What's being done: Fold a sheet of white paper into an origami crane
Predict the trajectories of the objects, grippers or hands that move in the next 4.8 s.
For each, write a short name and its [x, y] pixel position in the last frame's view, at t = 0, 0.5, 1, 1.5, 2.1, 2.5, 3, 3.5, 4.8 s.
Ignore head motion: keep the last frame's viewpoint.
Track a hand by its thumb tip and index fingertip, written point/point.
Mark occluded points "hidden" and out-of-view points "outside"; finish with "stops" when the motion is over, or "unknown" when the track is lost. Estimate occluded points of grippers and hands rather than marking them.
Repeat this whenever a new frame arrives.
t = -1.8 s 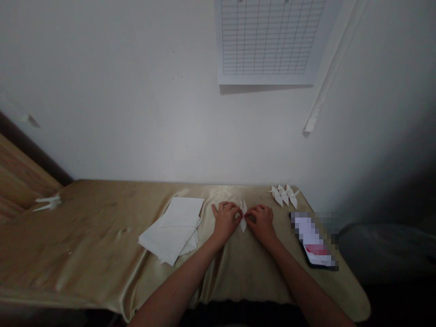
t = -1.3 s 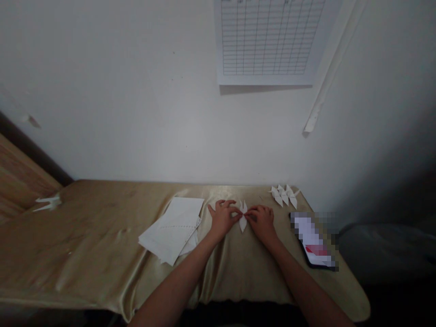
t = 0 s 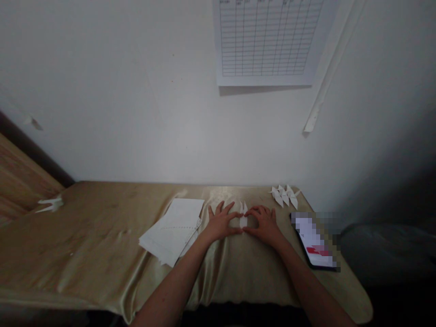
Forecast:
left hand: [241, 232]/[242, 217] [237, 219]/[239, 215] [231, 211]/[233, 209] [235, 217]/[236, 216] [234, 217]/[236, 218] [235, 221]/[234, 220] [239, 219]/[235, 216] [234, 216]/[235, 212] [247, 228]/[242, 211]
right hand: [244, 229]/[245, 216] [244, 225]/[242, 215] [253, 224]/[241, 219] [249, 218]/[242, 217] [249, 220]/[241, 220] [246, 222]/[242, 222] [247, 217]/[243, 217] [248, 217]/[243, 216] [254, 217]/[251, 213]

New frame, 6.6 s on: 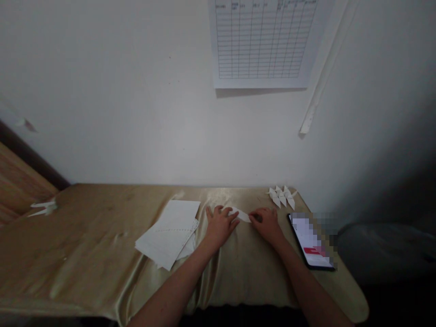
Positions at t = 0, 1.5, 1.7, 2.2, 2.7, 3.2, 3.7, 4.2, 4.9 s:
partly folded white paper crane: [241, 215] [243, 222] stops
left hand: [238, 222]/[240, 214] [241, 225]/[241, 223] [240, 223]/[241, 222] [240, 219]/[239, 219] [240, 219]/[239, 221] [240, 220]/[239, 219] [239, 219]/[238, 219] [240, 219]/[240, 218] [239, 219]/[239, 210]
right hand: [251, 217]/[249, 217] [249, 221]/[244, 220] [248, 221]/[245, 223] [247, 217]/[246, 217] [246, 218]/[245, 217] [245, 218]/[246, 219] [245, 216]/[246, 218] [245, 217]/[248, 218] [244, 218]/[242, 211]

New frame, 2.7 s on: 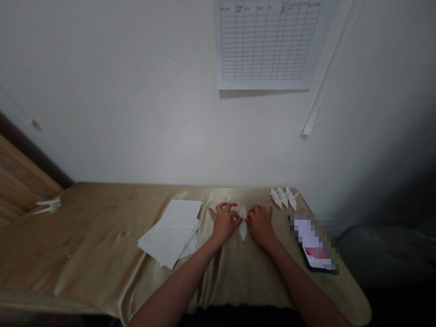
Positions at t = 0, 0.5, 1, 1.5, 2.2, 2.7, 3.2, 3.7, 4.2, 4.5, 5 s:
partly folded white paper crane: [243, 223] [242, 223] [242, 224] [244, 224] [243, 224] [243, 224] [241, 221] [247, 210] [246, 214] [245, 222] [243, 223]
left hand: [241, 220]/[240, 221] [242, 220]/[240, 219] [240, 219]/[239, 219] [241, 219]/[241, 218] [240, 220]/[241, 210] [240, 219]/[242, 206] [239, 222]/[239, 214] [237, 219]/[240, 206] [236, 216]/[238, 208] stops

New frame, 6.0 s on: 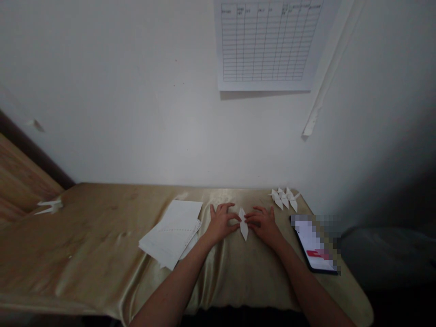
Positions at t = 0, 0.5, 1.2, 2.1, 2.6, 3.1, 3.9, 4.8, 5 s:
partly folded white paper crane: [243, 223] [242, 216] [242, 214] [242, 214] [243, 215] [243, 216] [243, 214] [248, 210] [247, 210]
left hand: [238, 227]/[240, 221] [239, 223]/[240, 220] [240, 221]/[240, 220] [240, 221]/[239, 216] [241, 220]/[243, 218] [242, 220]/[242, 210] [240, 222]/[242, 210] [241, 216]/[243, 213] [243, 217]/[245, 214]
right hand: [250, 223]/[245, 223] [248, 222]/[245, 220] [247, 218]/[245, 220] [248, 218]/[247, 213] [246, 219]/[244, 218] [246, 220]/[243, 213] [248, 220]/[245, 212] [250, 214]/[249, 212] [248, 215]/[247, 214]

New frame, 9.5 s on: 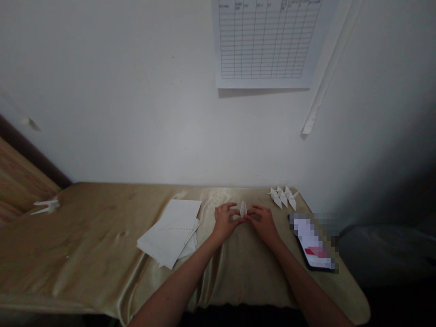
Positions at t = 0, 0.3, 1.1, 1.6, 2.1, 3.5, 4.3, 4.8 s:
left hand: [243, 221]/[242, 215] [240, 218]/[240, 215] [240, 220]/[238, 213] [242, 221]/[245, 215] [243, 220]/[244, 211] [241, 222]/[244, 211] [243, 221]/[242, 207] [242, 222]/[242, 205]

